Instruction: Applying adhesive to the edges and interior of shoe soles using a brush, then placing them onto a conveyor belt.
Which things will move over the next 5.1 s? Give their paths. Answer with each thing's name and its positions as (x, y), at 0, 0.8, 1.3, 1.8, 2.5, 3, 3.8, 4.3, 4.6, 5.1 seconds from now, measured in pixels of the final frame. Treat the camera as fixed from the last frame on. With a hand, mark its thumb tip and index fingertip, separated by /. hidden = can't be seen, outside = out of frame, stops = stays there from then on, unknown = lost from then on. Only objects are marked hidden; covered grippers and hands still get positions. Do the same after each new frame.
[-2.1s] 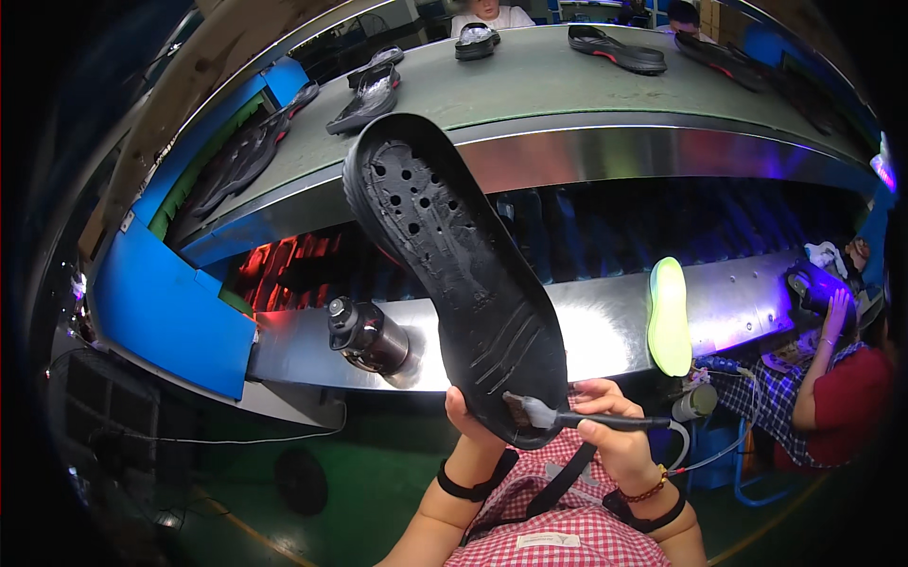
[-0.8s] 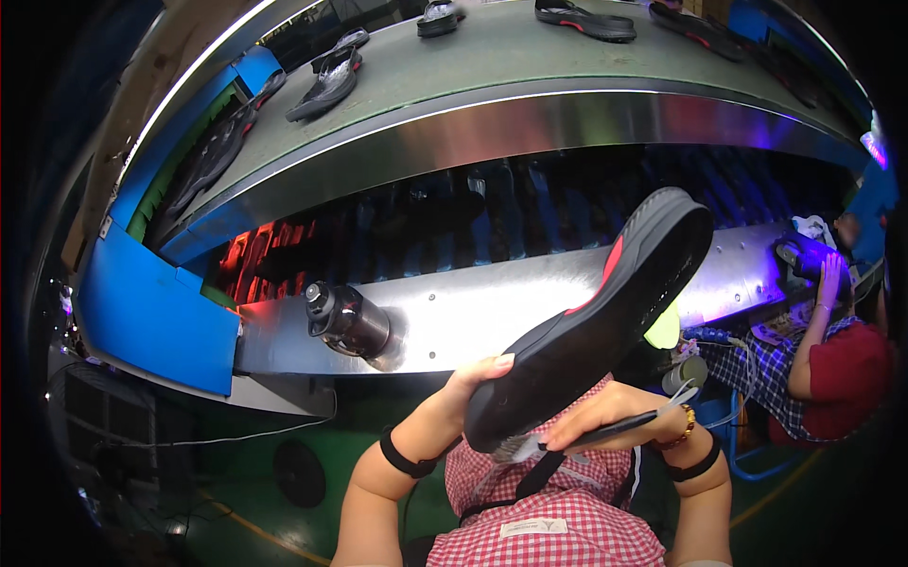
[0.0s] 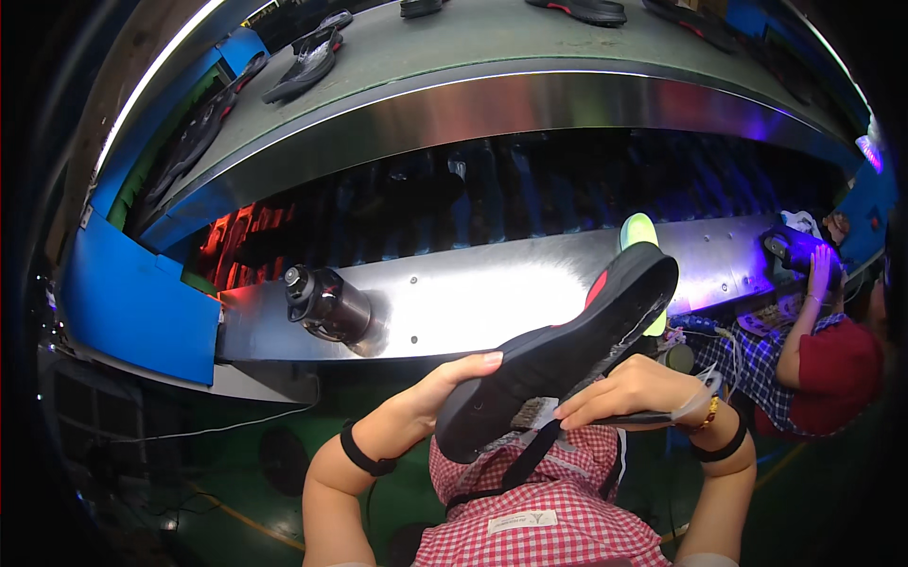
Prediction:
black shoe sole with red accent: (565, 354) (538, 371) (534, 379) (526, 369) (543, 346) (524, 325) (527, 331) (524, 334) (526, 333) (564, 224)
black glue brush with feed tube: (593, 418) (631, 413) (651, 396) (663, 376) (629, 291) (520, 410) (576, 386) (573, 385) (650, 350) (664, 361)
left hand: (498, 358)/(529, 363) (476, 386)/(506, 384) (459, 406)/(492, 391) (462, 391)/(495, 379) (487, 368)/(523, 368) (472, 355)/(502, 355) (477, 348)/(515, 344) (475, 351)/(514, 350) (473, 355)/(500, 352) (477, 276)/(527, 266)
right hand: (600, 431)/(572, 431) (627, 411)/(602, 412) (639, 401)/(622, 397) (646, 400)/(633, 379) (613, 294)/(615, 279) (515, 421)/(518, 396) (606, 378)/(577, 374) (579, 373)/(558, 376) (690, 346)/(659, 345) (702, 362)/(676, 359)

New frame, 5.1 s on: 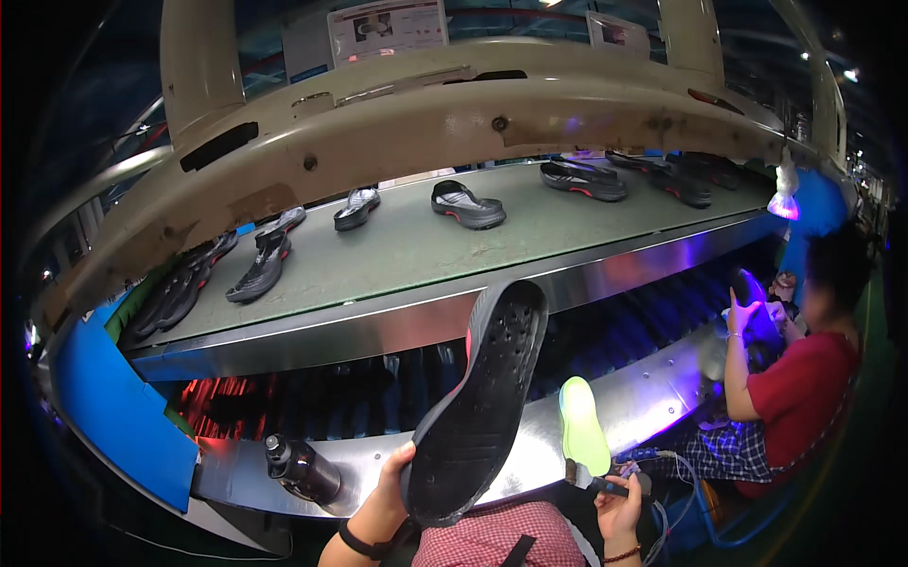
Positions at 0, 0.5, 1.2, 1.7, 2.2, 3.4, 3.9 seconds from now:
black shoe sole with red accent: (477, 404) (458, 322) (464, 253) (446, 249) (445, 228) stops
left hand: (415, 444)/(456, 436) (409, 350)/(466, 327) (416, 266)/(467, 257) (468, 283)/(396, 250) (478, 258)/(420, 235) (478, 251)/(429, 236) (478, 251)/(429, 237)

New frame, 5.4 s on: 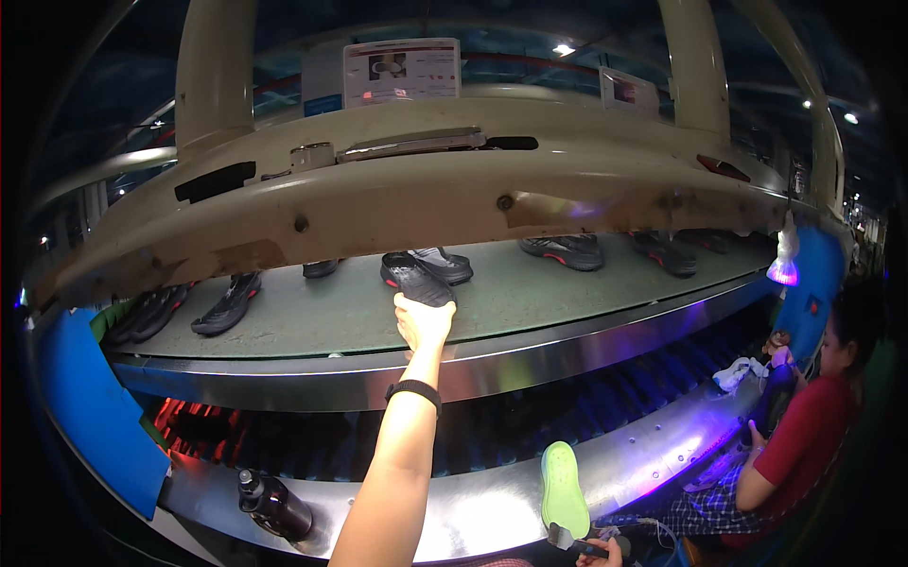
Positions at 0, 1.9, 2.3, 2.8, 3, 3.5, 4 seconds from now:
black shoe sole with red accent: (444, 265) (444, 265) (444, 265) (506, 267) (496, 269) (478, 275) (498, 336)
black glue brush with feed tube: (582, 546) (587, 540) (573, 522) hidden hidden hidden hidden
left hand: (450, 305)/(399, 294) (517, 314)/(504, 274) (523, 310)/(496, 260) (514, 314)/(502, 256) (513, 315)/(491, 260) (531, 302)/(522, 294) (517, 380)/(507, 365)
right hand: (610, 538)/(601, 533) (615, 534)/(605, 532) (616, 530)/(602, 530) (600, 532)/(586, 533) (599, 534)/(588, 534) (623, 519)/(600, 523) (625, 515)/(609, 514)

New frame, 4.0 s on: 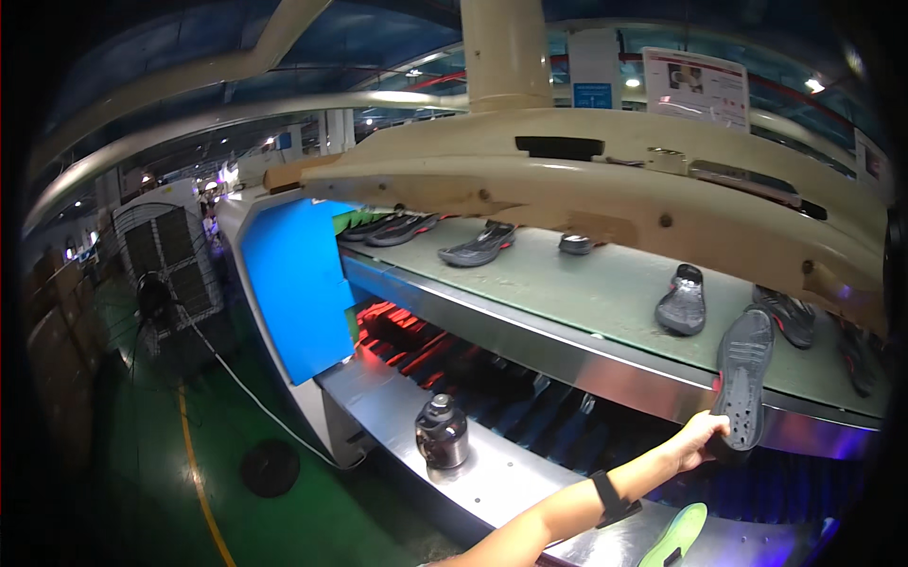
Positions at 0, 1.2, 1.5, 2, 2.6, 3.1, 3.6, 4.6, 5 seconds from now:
black shoe sole with red accent: (742, 376) (560, 544) (561, 549) (566, 550) (571, 540) (571, 534) (576, 539) (541, 491) (544, 489)
black glue brush with feed tube: hidden outside (610, 554) (617, 536) (590, 529) (600, 560) (596, 560) outside outside
left hand: (726, 423)/(723, 406) (520, 513)/(566, 538) (527, 513)/(577, 538) (535, 514)/(582, 539) (541, 511)/(578, 524) (529, 500)/(588, 520) (529, 503)/(586, 515) (497, 488)/(573, 498) (498, 487)/(569, 489)
right hand: outside outside/(612, 561) (602, 555)/(604, 545) (610, 535)/(612, 526) (580, 523)/(587, 512) (584, 565)/(588, 552) (580, 562)/(584, 549) outside outside

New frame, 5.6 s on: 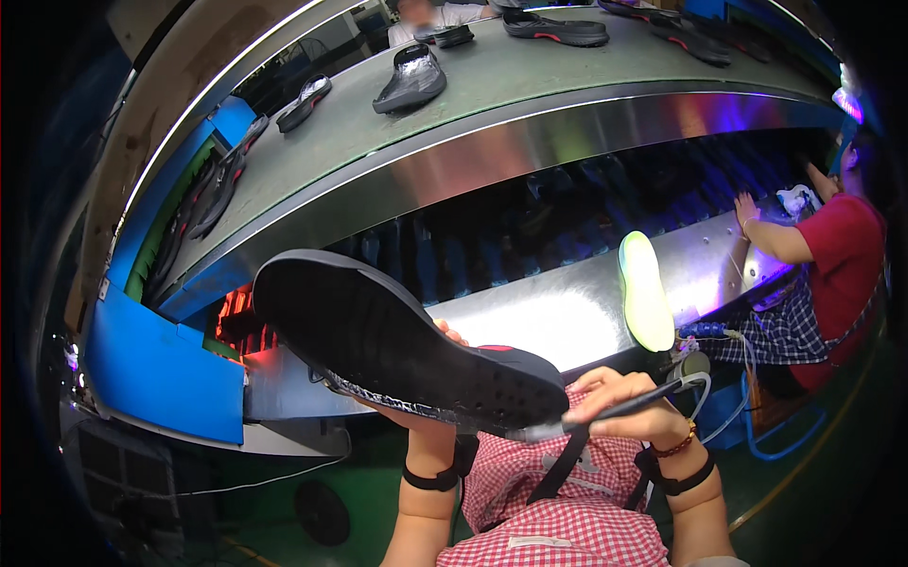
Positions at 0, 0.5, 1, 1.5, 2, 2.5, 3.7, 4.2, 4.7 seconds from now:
black shoe sole with red accent: (404, 350) (443, 281) (574, 327) (575, 362) (568, 375) (554, 370) (506, 354) (520, 364) (530, 373)
black glue brush with feed tube: (603, 414) (582, 436) (610, 427) (620, 430) (634, 412) (643, 383) (574, 412) (588, 371) (591, 359)
left hand: (356, 383)/(432, 323) (429, 399)/(500, 334) (516, 388)/(554, 357) (535, 389)/(555, 379) (493, 394)/(523, 393) (466, 395)/(502, 390) (438, 356)/(491, 317) (438, 356)/(503, 315) (492, 358)/(535, 348)
right hand: (587, 438)/(575, 422) (570, 452)/(555, 435) (602, 453)/(578, 447) (624, 439)/(594, 438) (634, 424)/(611, 422) (640, 407)/(624, 399) (564, 413)/(560, 403) (569, 382)/(559, 366) (580, 368)/(570, 361)

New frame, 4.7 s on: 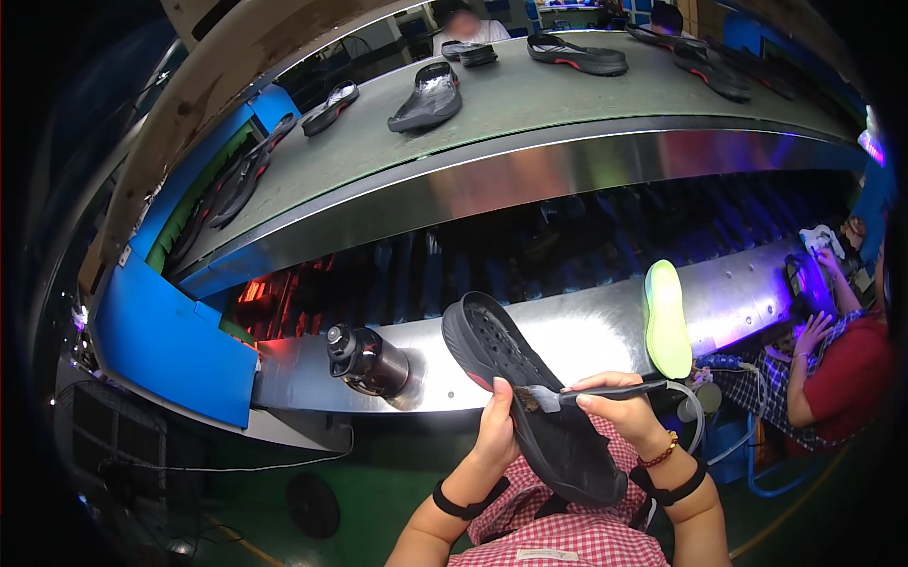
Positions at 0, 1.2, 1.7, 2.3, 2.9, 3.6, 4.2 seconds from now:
black shoe sole with red accent: (531, 400) (481, 384) (458, 385) (460, 383) (455, 312) (463, 315) (559, 306)
black glue brush with feed tube: (593, 394) (595, 444) (598, 468) (618, 456) (609, 425) (596, 463) (611, 440)
left hand: (496, 380)/(540, 376) (403, 391)/(465, 327) (376, 404)/(430, 323) (371, 398)/(428, 319) (418, 433)/(465, 348) (436, 402)/(503, 339) (483, 389)/(537, 356)
right hand: (581, 401)/(572, 393) (573, 466)/(565, 449) (587, 482)/(575, 468) (611, 473)/(598, 456) (614, 433)/(600, 419) (580, 472)/(572, 455) (601, 467)/(587, 453)

